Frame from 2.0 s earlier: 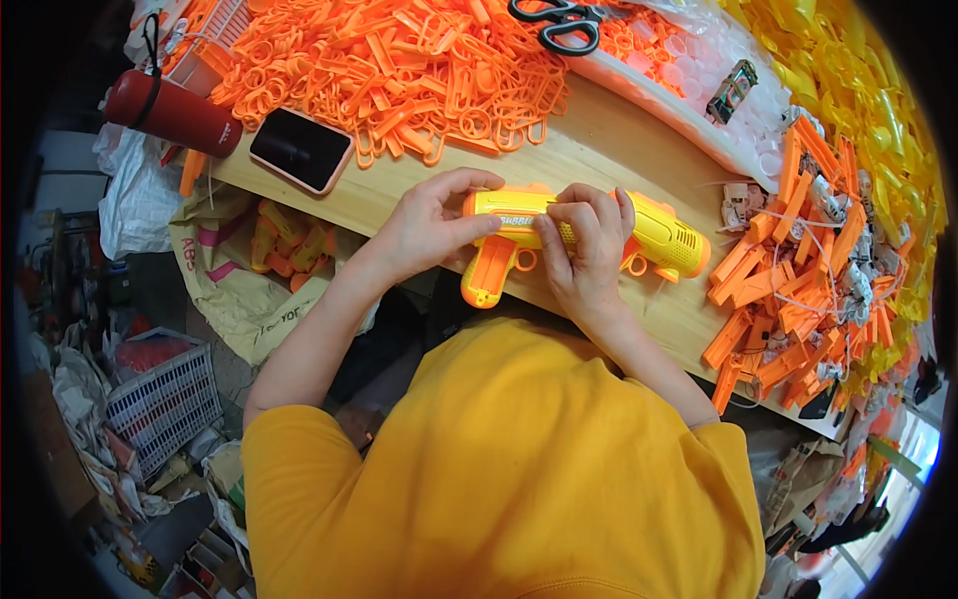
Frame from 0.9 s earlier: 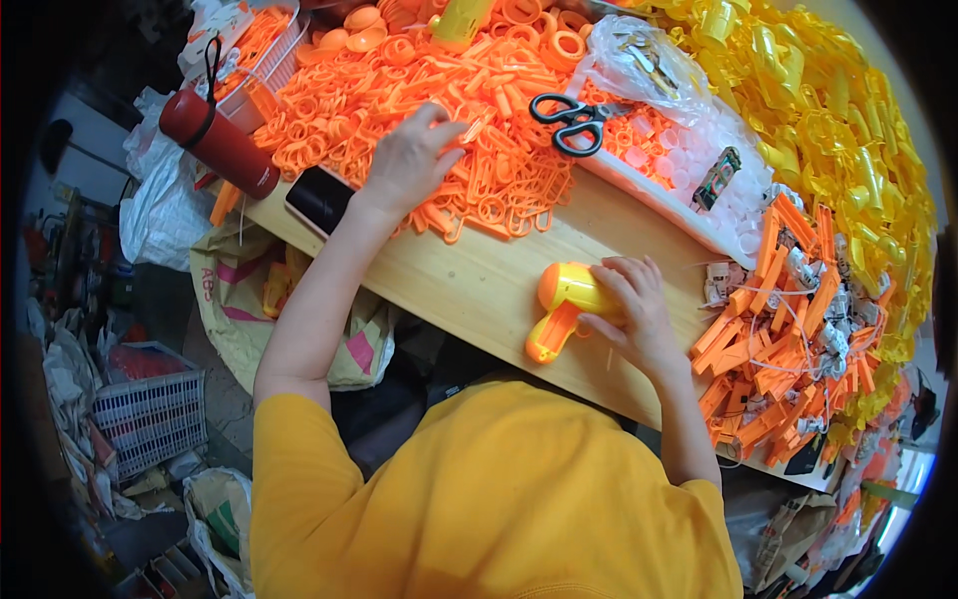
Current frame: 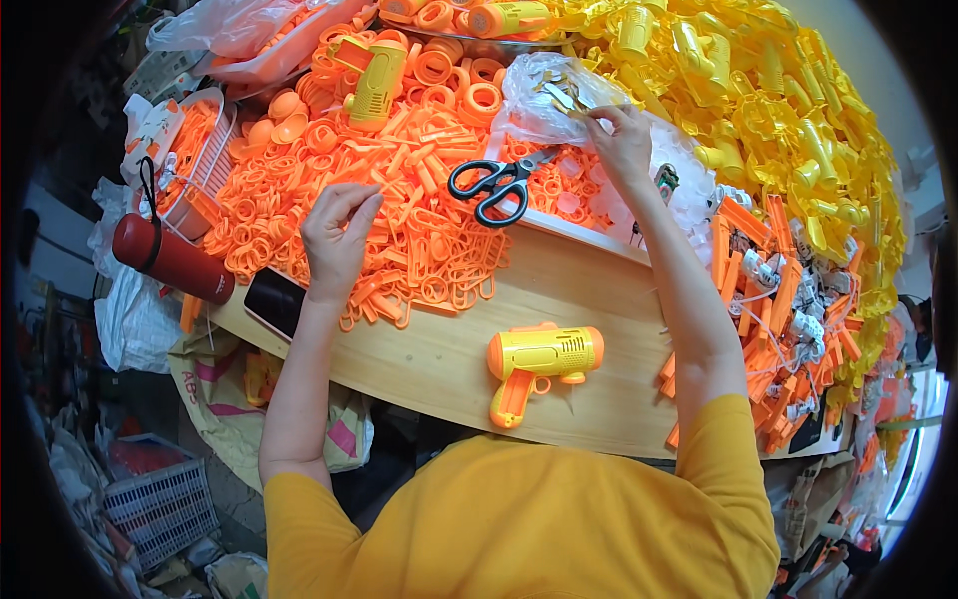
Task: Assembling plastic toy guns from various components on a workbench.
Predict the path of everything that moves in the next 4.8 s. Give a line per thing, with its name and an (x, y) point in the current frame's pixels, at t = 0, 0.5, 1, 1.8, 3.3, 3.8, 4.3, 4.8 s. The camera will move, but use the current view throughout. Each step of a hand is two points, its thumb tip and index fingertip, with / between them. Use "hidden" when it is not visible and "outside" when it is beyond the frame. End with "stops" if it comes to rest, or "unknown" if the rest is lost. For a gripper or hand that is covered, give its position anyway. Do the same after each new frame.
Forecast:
yellow and orange toy gun: (542, 355) (542, 355) (542, 355) (542, 355) (538, 347) (510, 353) (227, 418) hidden
orange oval label frame: (367, 189) (502, 266) (534, 325) (543, 336) (535, 349) hidden hidden hidden
small Bubble logo label: (578, 111) (545, 257) (537, 325) (544, 336) (535, 348) hidden hidden hidden
left hand: (376, 200)/(376, 188) (464, 263)/(474, 248) (505, 319)/(515, 304) (516, 340)/(525, 322) (521, 349)/(514, 318) (505, 368)/(495, 326) (219, 398)/(192, 373) (372, 134)/(336, 111)
right hand: (586, 119)/(592, 115) (562, 255)/(555, 244) (557, 332)/(541, 309) (572, 334)/(576, 322) (554, 345)/(570, 338) (549, 352)/(558, 345) unknown

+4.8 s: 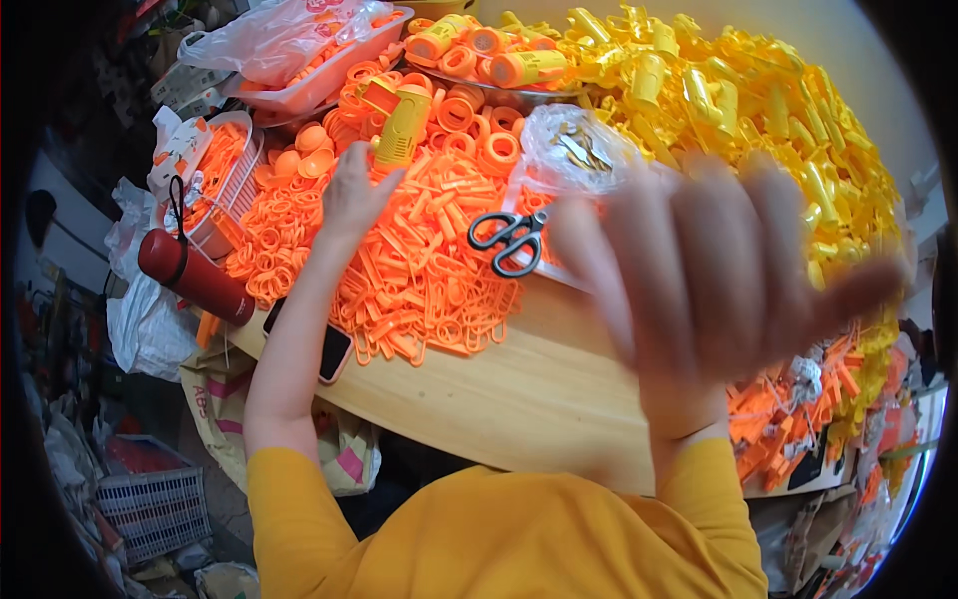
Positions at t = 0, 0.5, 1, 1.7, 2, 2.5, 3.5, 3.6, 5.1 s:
yellow and orange toy gun: (403, 123) (403, 126) (350, 105) (468, 326) (488, 383) (513, 395) stops
yellow and orange toy gun: (530, 67) (516, 67) (598, 62) (605, 376) (603, 378) (595, 396) stops
orange oval label frame: hidden hidden hidden hidden hidden hidden (404, 252) (403, 253) (539, 415)
small Bubble logo label: hidden hidden hidden hidden hidden hidden (564, 140) (563, 141) (543, 416)
left hand: (392, 179)/(358, 154) (412, 168)/(377, 139) (362, 136)/(346, 120) (448, 342)/(461, 289) (472, 380)/(474, 348) (476, 353)/(475, 329) (400, 250)/(406, 238) (399, 251)/(407, 238) (508, 371)/(516, 354)
right hand: (804, 177)/(716, 253) (530, 84)/(507, 52) (615, 53)/(611, 34) (591, 375)/(592, 329) (593, 389)/(595, 344) (584, 416)/(578, 371) (562, 146)/(571, 142) (564, 144)/(572, 140) (562, 383)/(550, 361)

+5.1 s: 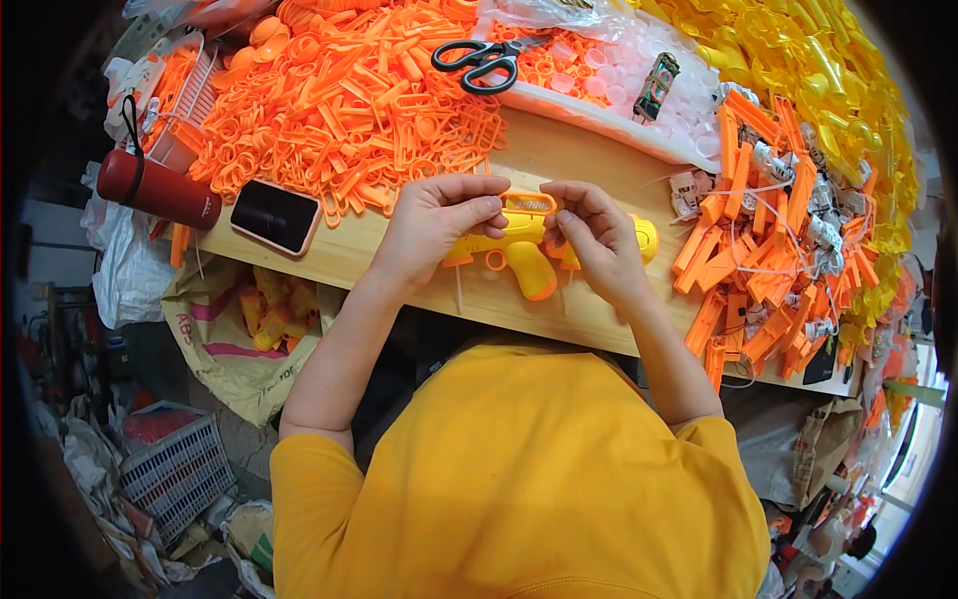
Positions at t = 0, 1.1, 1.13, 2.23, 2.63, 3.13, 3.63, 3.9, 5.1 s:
yellow and orange toy gun: (506, 234) (506, 234) (506, 234) (509, 230) (496, 231) (472, 233) stops
yellow and orange toy gun: (602, 240) (602, 240) (602, 240) (602, 240) (602, 240) (595, 238) (578, 230) stops
orange oval label frame: (527, 202) (537, 197) (537, 196) (516, 212) (500, 215) (480, 212) stops
small Bubble logo label: (533, 204) (538, 197) (537, 196) (516, 212) (500, 215) (479, 212) stops
left hand: (494, 201)/(503, 184) (508, 202)/(512, 189) (512, 205)/(515, 193) (498, 227)/(500, 210) (484, 226)/(487, 202) (440, 172)/(441, 156) (430, 150)/(425, 144) (422, 164)/(416, 161) unknown
right hand: (560, 213)/(544, 190) (558, 224)/(571, 204) (556, 228)/(573, 208) (533, 215)/(538, 211) (532, 217)/(537, 216) (578, 238)/(588, 201) (571, 250)/(583, 200) (574, 224)/(583, 181) (561, 12)/(564, 6)

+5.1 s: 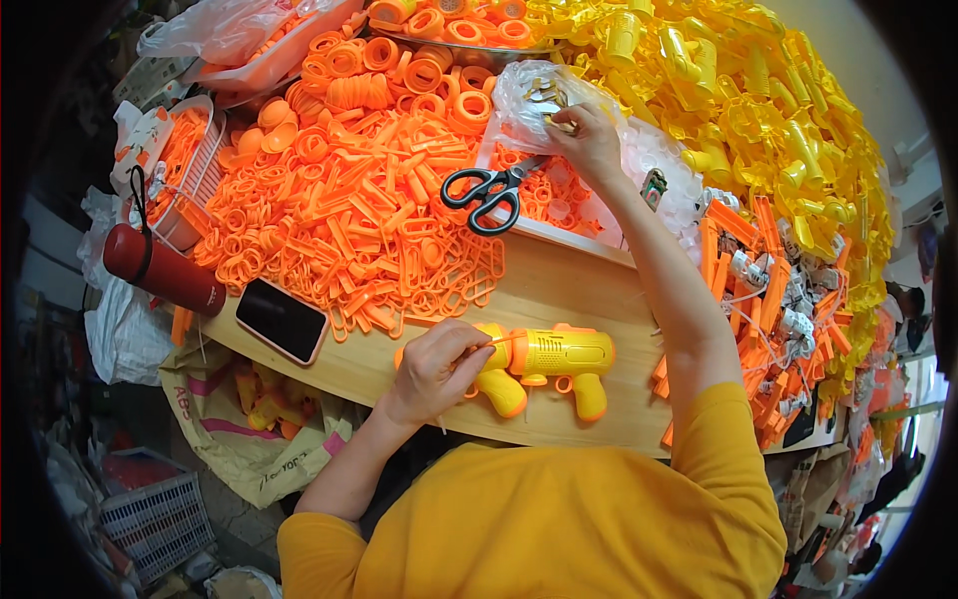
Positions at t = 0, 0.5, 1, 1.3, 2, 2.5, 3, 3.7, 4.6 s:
orange oval label frame: hidden (498, 338) (499, 338) (499, 338) (486, 314) (533, 303) (550, 331) (553, 336) (554, 339)
small Bubble logo label: hidden hidden hidden (561, 113) (580, 167) (553, 301) (555, 331) (558, 335) (554, 339)
right hand: (557, 126)/(560, 118) (559, 132)/(566, 124) (551, 123)/(556, 119) (562, 116)/(563, 113) (591, 176)/(591, 170) (579, 297)/(570, 284) (580, 330)/(568, 319) (578, 333)/(580, 299) (581, 337)/(578, 296)

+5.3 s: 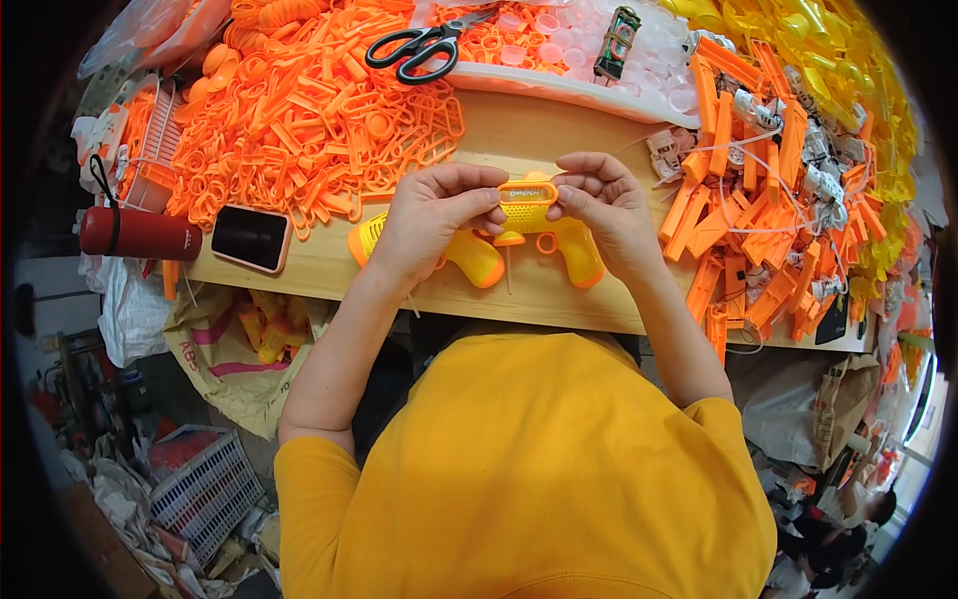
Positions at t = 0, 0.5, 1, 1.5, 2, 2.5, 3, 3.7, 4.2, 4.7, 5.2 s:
yellow and orange toy gun: (443, 243) (443, 243) (443, 243) (443, 243) (443, 243) (443, 243) (443, 243) (430, 234) (443, 195) (432, 208) (426, 205)
yellow and orange toy gun: (540, 219) (540, 219) (540, 219) (567, 208) (566, 211) (538, 215) (556, 216) (570, 208) (565, 207) (560, 194) (555, 195)
orange oval label frame: (527, 193) (528, 186) (556, 185) (575, 203) (574, 204) (559, 208) hidden hidden hidden hidden hidden
small Bubble logo label: (525, 193) (528, 186) (557, 185) (575, 203) (574, 204) (559, 208) hidden hidden hidden hidden hidden
left hand: (492, 191)/(501, 175) (494, 186)/(502, 171) (536, 191)/(545, 167) (563, 215)/(570, 199) (557, 212)/(556, 207) (542, 210)/(558, 183) (549, 232)/(605, 189) (481, 230)/(521, 166) (440, 214)/(451, 151) (391, 247)/(429, 226) (410, 167)/(400, 158)
right hand: (564, 188)/(560, 162) (568, 188)/(565, 160) (588, 179)/(597, 163) (602, 198)/(618, 173) (593, 201)/(584, 185) (582, 203)/(583, 189) (615, 196)/(627, 179) (593, 235)/(586, 175) (581, 233)/(590, 176) (570, 221)/(573, 169) (572, 186)/(567, 134)

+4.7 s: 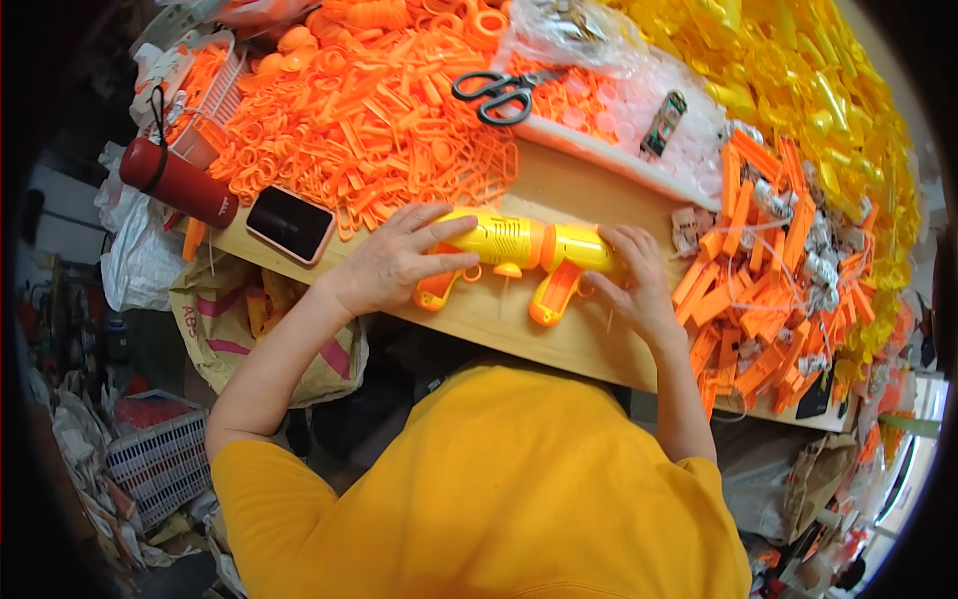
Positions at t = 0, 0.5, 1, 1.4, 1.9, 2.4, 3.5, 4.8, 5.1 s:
orange oval label frame: hidden hidden (490, 189) (474, 164) (480, 154) (480, 178) (494, 169) (457, 174) (476, 191)
small Bubble logo label: hidden hidden hidden (572, 35) (590, 60) (590, 109) (535, 137) (562, 93) (557, 207)
small Bubble logo label: hidden hidden hidden hidden hidden (577, 110) (519, 161) (470, 156) (492, 177)
left hand: (429, 267)/(470, 255) (464, 198)/(457, 188) (477, 198)/(473, 186) (458, 171)/(466, 158) (460, 158)/(468, 142) (457, 179)/(468, 166) (499, 149)/(500, 151) (442, 155)/(446, 156) (461, 171)/(464, 170)
right hand: (593, 275)/(605, 229) (603, 245)/(608, 198) (606, 66)/(608, 61) (572, 37)/(580, 31) (587, 73)/(592, 64) (590, 119)/(586, 118) (548, 146)/(545, 148) (568, 103)/(563, 106) (575, 212)/(572, 212)

